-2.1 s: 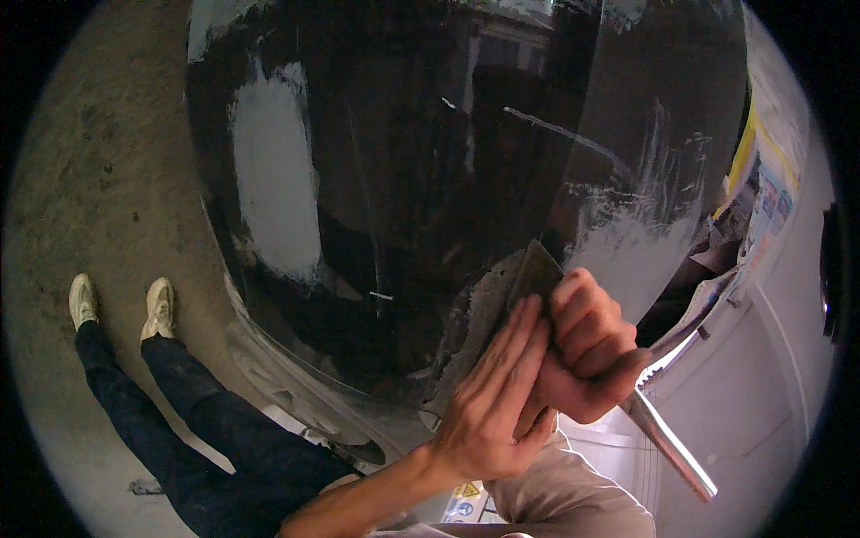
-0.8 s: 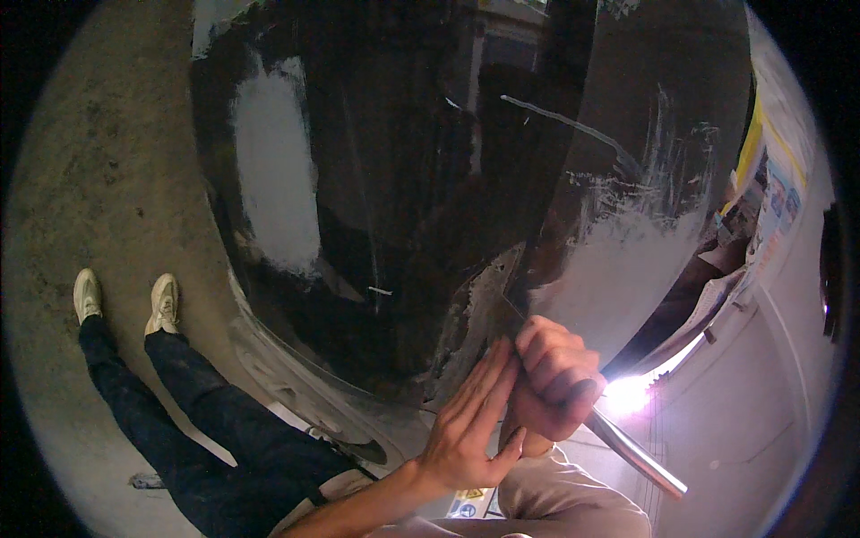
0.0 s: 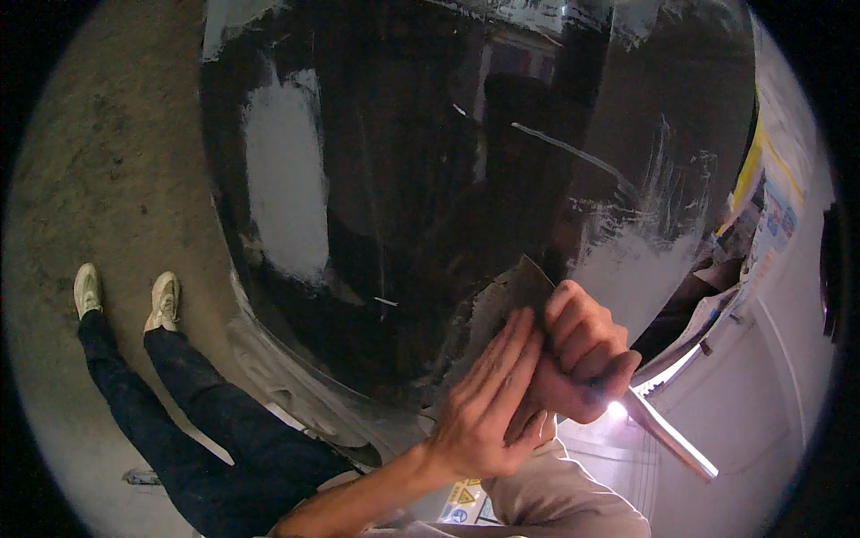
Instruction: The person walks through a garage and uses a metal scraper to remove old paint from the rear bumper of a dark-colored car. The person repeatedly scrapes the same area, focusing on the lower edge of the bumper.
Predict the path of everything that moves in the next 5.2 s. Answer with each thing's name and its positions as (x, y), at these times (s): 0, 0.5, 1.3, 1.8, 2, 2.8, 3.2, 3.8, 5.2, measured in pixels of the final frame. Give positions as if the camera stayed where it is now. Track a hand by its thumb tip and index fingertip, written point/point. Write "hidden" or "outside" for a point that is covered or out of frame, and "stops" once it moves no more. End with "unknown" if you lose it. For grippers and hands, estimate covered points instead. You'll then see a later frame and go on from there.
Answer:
metal scraper with tubular handle: (593, 369) (562, 402) (602, 362) (585, 372) (617, 402) (595, 374) (572, 383) (577, 381) (569, 398)
left hand: (542, 409)/(535, 331) (516, 434)/(506, 370) (547, 412)/(535, 335) (522, 414)/(508, 348) (487, 320)/(466, 276) (423, 337)/(417, 336) (531, 423)/(515, 356) (541, 417)/(525, 352) (523, 434)/(511, 371)
right hand: (642, 368)/(582, 368) (583, 396)/(552, 399) (650, 367)/(591, 369) (622, 363)/(572, 378) (659, 394)/(601, 413) (639, 367)/(579, 389) (603, 376)/(557, 381) (614, 382)/(561, 391) (584, 398)/(555, 395)

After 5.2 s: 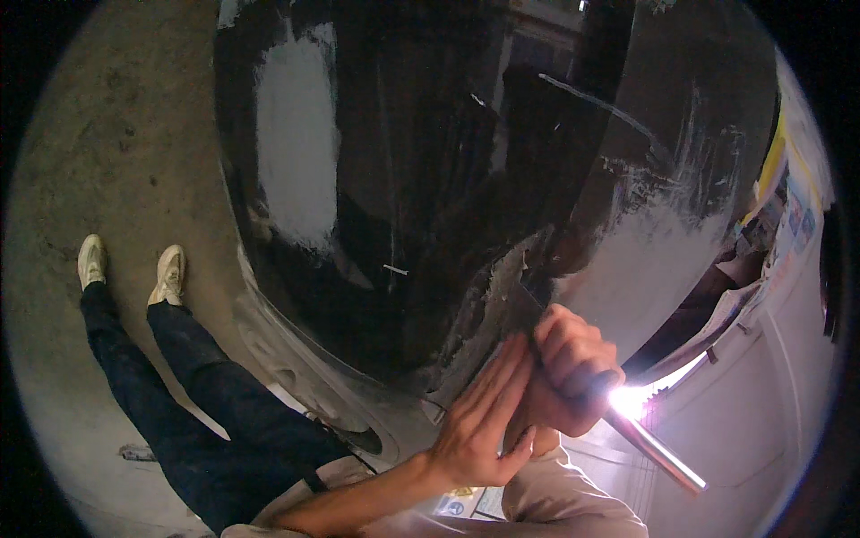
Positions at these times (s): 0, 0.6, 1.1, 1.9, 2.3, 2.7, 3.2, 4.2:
metal scraper with tubular handle: (586, 389) (576, 399) (573, 397) (596, 379) (594, 367) (559, 393) (608, 364) (606, 378)
left hand: (533, 426)/(525, 355) (528, 427)/(524, 356) (528, 422)/(521, 342) (543, 419)/(535, 338) (540, 408)/(528, 322) (515, 431)/(500, 357) (545, 408)/(539, 322) (541, 418)/(539, 334)
right hand: (607, 387)/(572, 385) (615, 416)/(563, 397) (574, 375)/(559, 387) (645, 397)/(583, 383) (649, 369)/(579, 367) (583, 381)/(552, 387) (661, 363)/(590, 370) (655, 372)/(591, 380)

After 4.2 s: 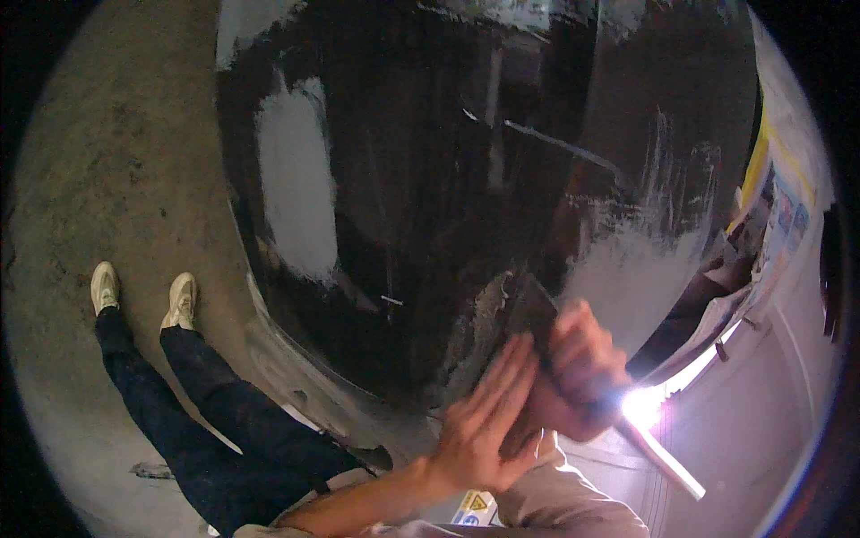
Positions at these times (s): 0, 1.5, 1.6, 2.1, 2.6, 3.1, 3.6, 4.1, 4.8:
metal scraper with tubular handle: (591, 393) (583, 399) (579, 386) (550, 400) (556, 407) (575, 372) (578, 374) (566, 378) (577, 430)
thin strip of old gray paint: hidden (479, 296) (478, 295) (478, 294) (472, 296) (476, 294) (474, 298) (464, 300) (427, 345)
left hand: (536, 429)/(529, 355) (472, 295)/(465, 290) (469, 296)/(461, 291) (468, 296)/(460, 288) (460, 295)/(451, 291) (465, 298)/(456, 294) (460, 301)/(454, 294) (447, 303)/(441, 296) (382, 368)/(378, 363)
right hand: (632, 387)/(577, 395) (626, 405)/(560, 403) (621, 381)/(557, 390) (573, 384)/(545, 396) (572, 388)/(544, 413) (612, 359)/(555, 383) (607, 361)/(559, 381) (595, 364)/(550, 385) (594, 417)/(559, 433)

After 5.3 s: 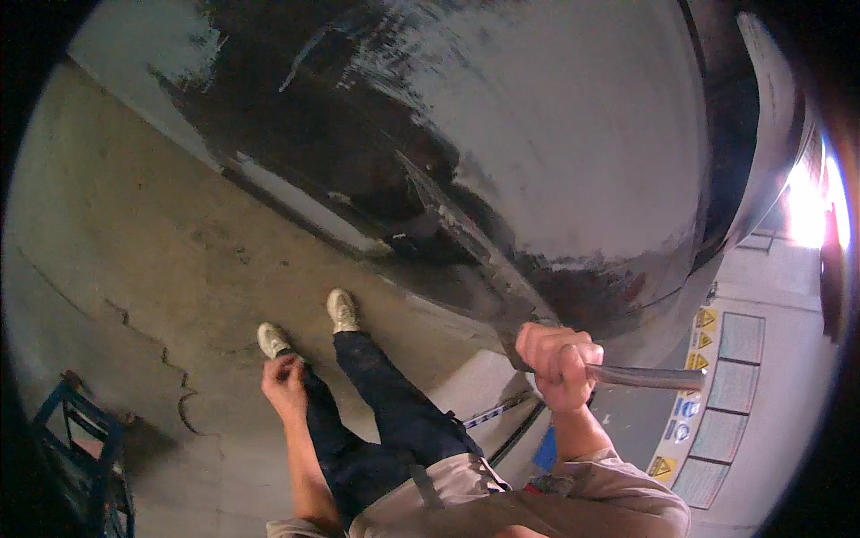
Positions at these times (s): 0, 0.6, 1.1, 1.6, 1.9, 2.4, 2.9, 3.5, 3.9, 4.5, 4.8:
metal scraper with tubular handle: (598, 373) (494, 406) (419, 391) (384, 329) (407, 338) (380, 315) (348, 231) (354, 211) (383, 224) (387, 223) (376, 229)
left hand: (297, 361)/(291, 353) (289, 334)/(289, 336) (384, 360)/(392, 359) (405, 299)/(394, 305) (421, 316)/(410, 325) (396, 292)/(385, 299) (359, 213)/(343, 217) (374, 179)/(352, 189) (411, 207)/(385, 206) (412, 202)/(388, 201) (391, 208)/(373, 207)
right hand: (569, 352)/(557, 374) (473, 391)/(463, 406) (414, 393)/(421, 363) (370, 344)/(358, 345) (400, 344)/(386, 346) (385, 312)/(373, 308) (346, 230)/(341, 223) (366, 202)/(362, 186) (400, 215)/(393, 199) (406, 217)/(398, 202) (388, 222)/(386, 206)

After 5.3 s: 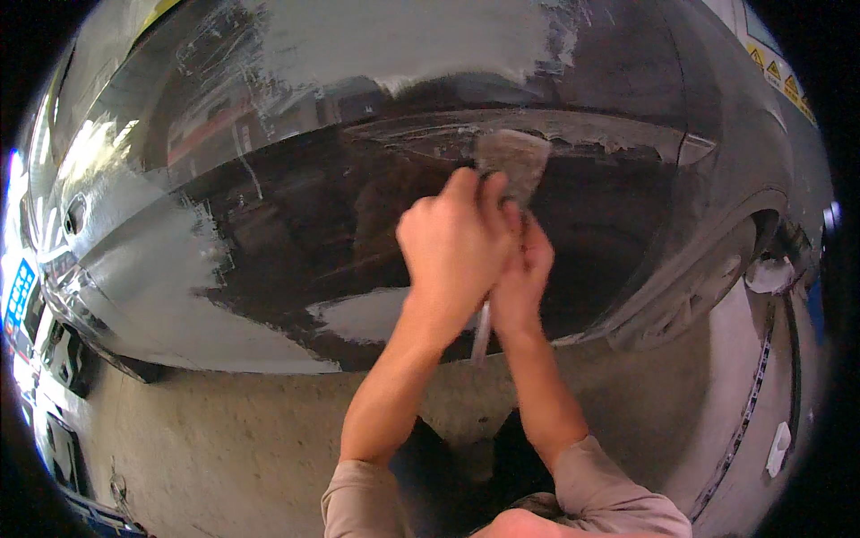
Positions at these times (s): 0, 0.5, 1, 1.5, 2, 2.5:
metal scraper with tubular handle: (500, 235) (453, 240) (501, 225) (494, 237) (531, 230) (590, 259)
left hand: (492, 181)/(471, 206) (432, 190)/(419, 229) (493, 169)/(476, 202) (486, 202)/(478, 228) (536, 190)/(514, 213) (598, 227)/(581, 239)
right hand: (512, 205)/(486, 212) (448, 235)/(434, 255) (502, 215)/(479, 230) (498, 248)/(483, 267) (532, 232)/(506, 242) (597, 262)/(577, 279)

